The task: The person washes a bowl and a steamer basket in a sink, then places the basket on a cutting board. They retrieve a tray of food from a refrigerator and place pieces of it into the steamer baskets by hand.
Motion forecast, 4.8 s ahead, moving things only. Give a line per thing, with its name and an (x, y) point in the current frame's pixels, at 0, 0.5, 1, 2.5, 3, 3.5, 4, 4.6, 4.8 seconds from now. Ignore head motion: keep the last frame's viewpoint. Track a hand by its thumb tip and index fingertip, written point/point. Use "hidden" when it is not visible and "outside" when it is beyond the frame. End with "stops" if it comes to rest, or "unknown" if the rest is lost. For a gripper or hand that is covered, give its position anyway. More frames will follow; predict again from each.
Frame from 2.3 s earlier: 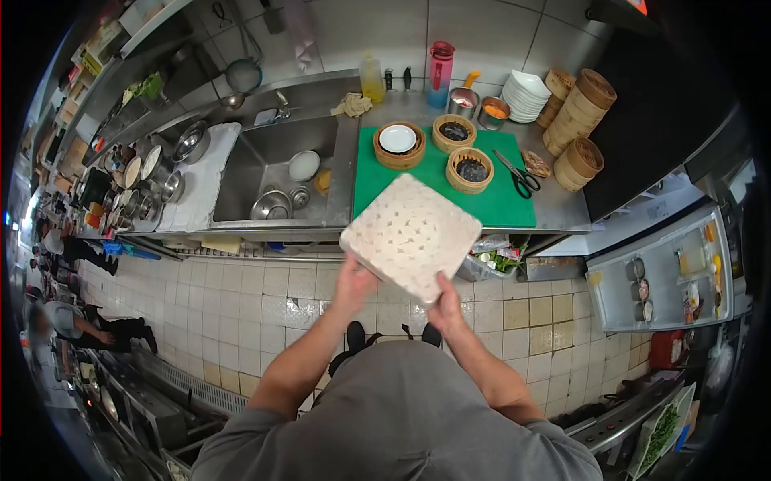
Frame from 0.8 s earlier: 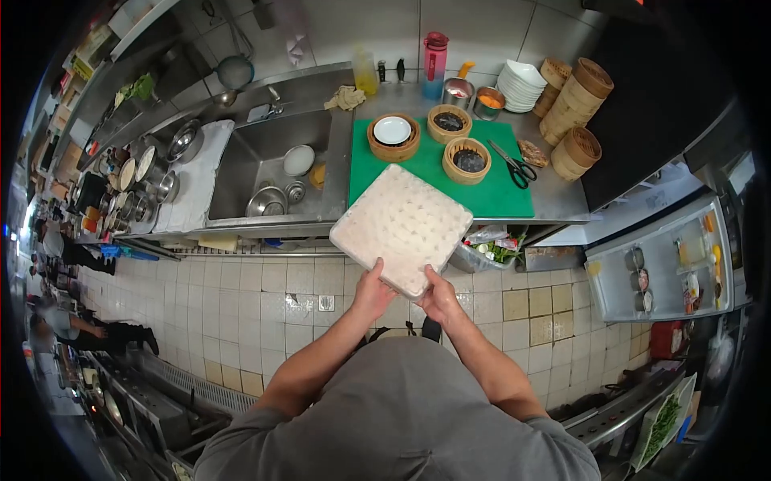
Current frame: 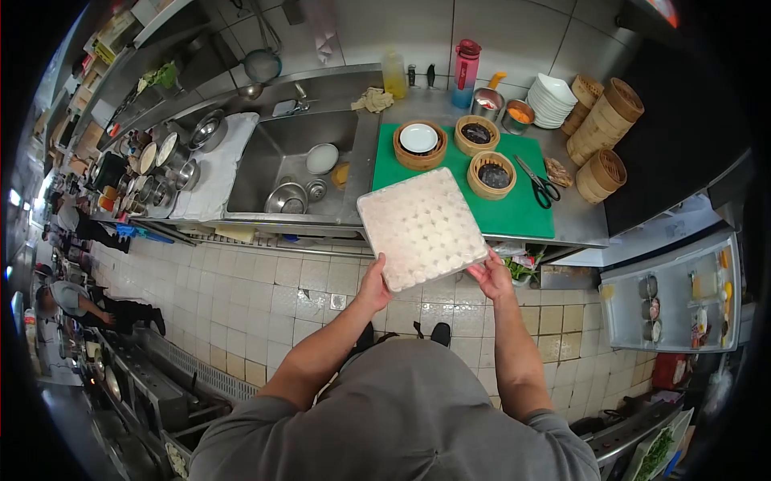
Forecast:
clear plastic tray lid: (422, 227) (428, 224) (432, 225) (426, 225) (420, 225) (426, 220) (510, 193) (666, 283) (685, 252)
left hand: (380, 254)/(395, 254) (377, 241)/(396, 247) (382, 240)/(402, 245) (374, 249)/(398, 250) (370, 257)/(400, 254) (376, 257)/(401, 257) (386, 256)/(402, 260) (397, 258)/(412, 256) (390, 272)/(402, 268)
right hand: (487, 255)/(483, 244) (498, 243)/(490, 233) (492, 249)/(490, 236) (487, 244)/(486, 246) (477, 241)/(486, 248) (485, 220)/(480, 218) (577, 256)/(573, 247) (669, 332)/(669, 324) (689, 305)/(689, 294)

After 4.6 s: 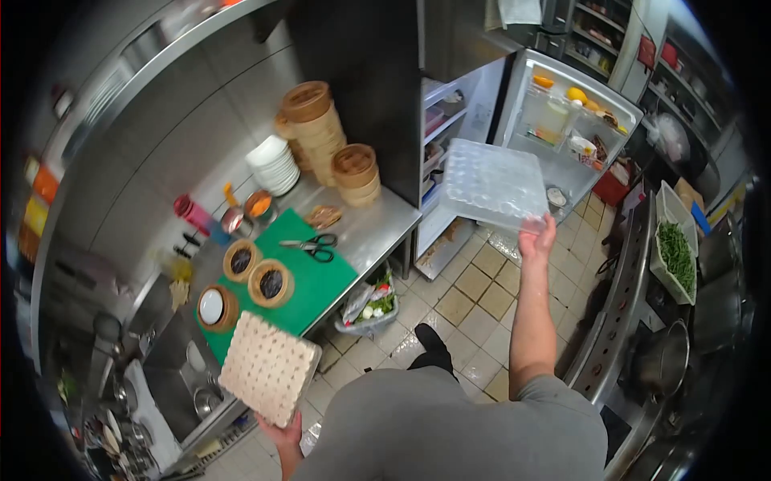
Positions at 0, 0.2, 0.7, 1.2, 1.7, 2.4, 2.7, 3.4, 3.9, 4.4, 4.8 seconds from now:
clear plastic tray of pale dumplings: (269, 368) (269, 367) (269, 364) (269, 363) (266, 360) (256, 354) stops
clear plastic tray lid: (495, 185) (486, 137) (454, 98) (437, 112) (486, 121) (464, 251) (376, 271) (421, 245) (422, 263) (425, 263) (470, 222)
clear tray of white buns: hidden hidden hidden hidden hidden hidden hidden (420, 132) (425, 127) (489, 148) (512, 123)
left hand: (256, 412)/(270, 397) (262, 422)/(275, 408) (265, 417)/(279, 408) (268, 412)/(278, 400) (266, 412)/(269, 391) (282, 408)/(297, 399) (371, 323)/(336, 309) (434, 280)/(413, 286) (436, 300)/(421, 308) (423, 300)/(406, 305) (459, 254)/(443, 253)
right hand: (547, 214)/(540, 206) (543, 168)/(532, 159) (487, 67)/(478, 69) (463, 74)/(455, 76) (522, 102)/(514, 104) (496, 231)/(487, 199) (430, 242)/(413, 224) (427, 117)/(427, 127) (439, 126)/(434, 129) (529, 157)/(516, 152) (563, 137)/(545, 130)

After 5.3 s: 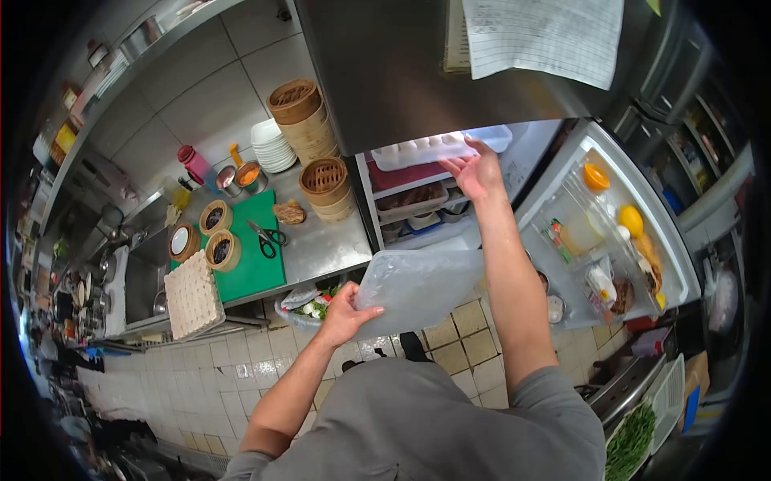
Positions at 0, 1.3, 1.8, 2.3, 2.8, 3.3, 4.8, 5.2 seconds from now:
left hand: (382, 308)/(367, 300) (274, 361)/(279, 359) (186, 366)/(194, 366) (169, 349)/(180, 351) (166, 325)/(176, 326) (169, 320)/(178, 318) stops
right hand: (470, 140)/(459, 139) (436, 228)/(433, 234) (213, 246)/(209, 229) (219, 228)/(216, 223) (213, 262)/(217, 258) (208, 304)/(213, 305) (193, 301)/(208, 297) (192, 301)/(206, 297)

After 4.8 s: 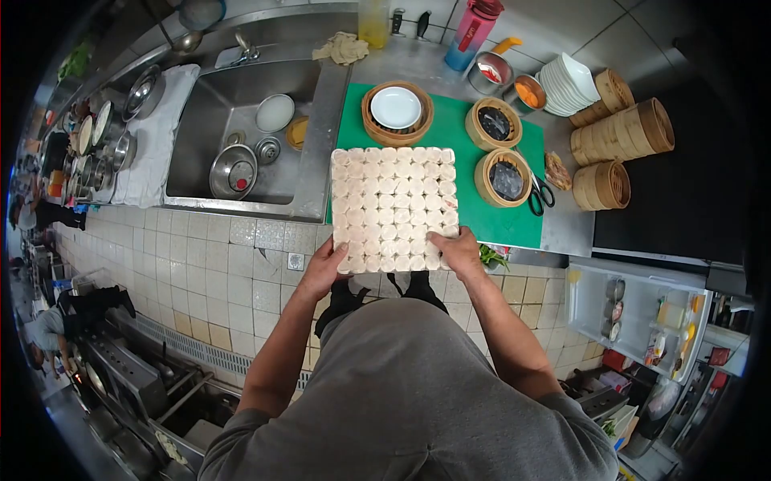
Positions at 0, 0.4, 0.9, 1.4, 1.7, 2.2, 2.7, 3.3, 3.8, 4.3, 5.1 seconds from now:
left hand: (347, 245)/(346, 232) (346, 245)/(346, 234) (369, 256)/(349, 220) (411, 277)/(417, 235) (412, 277)/(418, 234) (411, 278)/(418, 234) (411, 277)/(424, 240) stops
right hand: (430, 234)/(447, 231) (432, 235)/(447, 231) (440, 244)/(450, 228) (447, 245)/(452, 222) (450, 245)/(452, 221) (453, 246)/(453, 219) (443, 223)/(445, 230) (444, 209)/(431, 209) (434, 209)/(424, 211) (435, 211)/(435, 217) (444, 223)/(444, 216)

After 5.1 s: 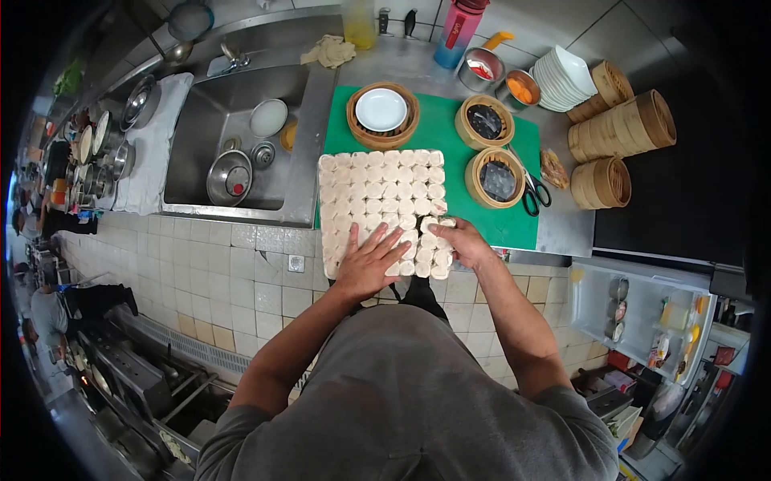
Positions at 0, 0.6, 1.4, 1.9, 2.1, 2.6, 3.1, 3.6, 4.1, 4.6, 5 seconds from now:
clump of stuck-together dumplings: (435, 247) (447, 238) (428, 255) (407, 253) (423, 246) (451, 237) (444, 263) (473, 246) (452, 243) (472, 232) (481, 226)
single pale dumpling: hidden hidden hidden (448, 213) (459, 217) (506, 181) (496, 111) stops
single pale dumpling: hidden hidden hidden hidden hidden hidden hidden (476, 215) (482, 118) stops
left hand: (398, 281)/(409, 244) (430, 254)/(429, 213) (434, 253)/(441, 245) (410, 250)/(425, 232) (422, 244)/(437, 220) (448, 229)/(457, 204) (435, 260)/(441, 232) (474, 242)/(477, 228) (447, 235)/(452, 221) (471, 236)/(462, 202) (484, 221)/(477, 199)
right hand: (432, 227)/(434, 219) (463, 215)/(458, 219) (439, 214)/(430, 215) (449, 227)/(448, 207) (453, 227)/(451, 211) (505, 183)/(505, 167) (496, 114)/(504, 103) (493, 228)/(476, 206) (495, 126)/(496, 106) (475, 207)/(467, 208) (497, 201)/(485, 200)

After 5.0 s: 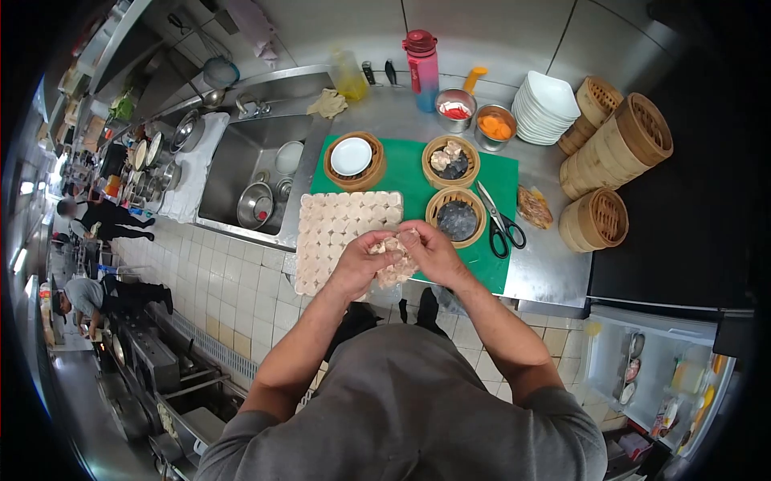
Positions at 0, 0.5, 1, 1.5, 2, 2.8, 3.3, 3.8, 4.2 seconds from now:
clump of stuck-together dumplings: (393, 259) (388, 261) (378, 261) (374, 289) (366, 284) (341, 286) (354, 283) (353, 289) (341, 288)
single pale dumpling: hidden hidden (411, 259) (410, 249) (411, 234) (453, 165) (454, 162) hidden hidden
single pale dumpling: hidden hidden (411, 240) (393, 249) (381, 250) (341, 254) (367, 247) (455, 173) (444, 168)
left hand: (396, 254)/(397, 234) (393, 261)/(392, 235) (380, 252)/(386, 225) (391, 264)/(400, 243) (373, 256)/(387, 244) (337, 260)/(353, 250) (364, 254)/(372, 244) (363, 260)/(363, 233) (342, 262)/(342, 236)
right hand: (403, 235)/(401, 235) (405, 231)/(400, 236) (426, 218)/(406, 230) (403, 263)/(403, 238) (417, 240)/(416, 220) (453, 169)/(459, 160) (394, 226)/(397, 218) (444, 181)/(453, 168) (444, 172)/(451, 167)

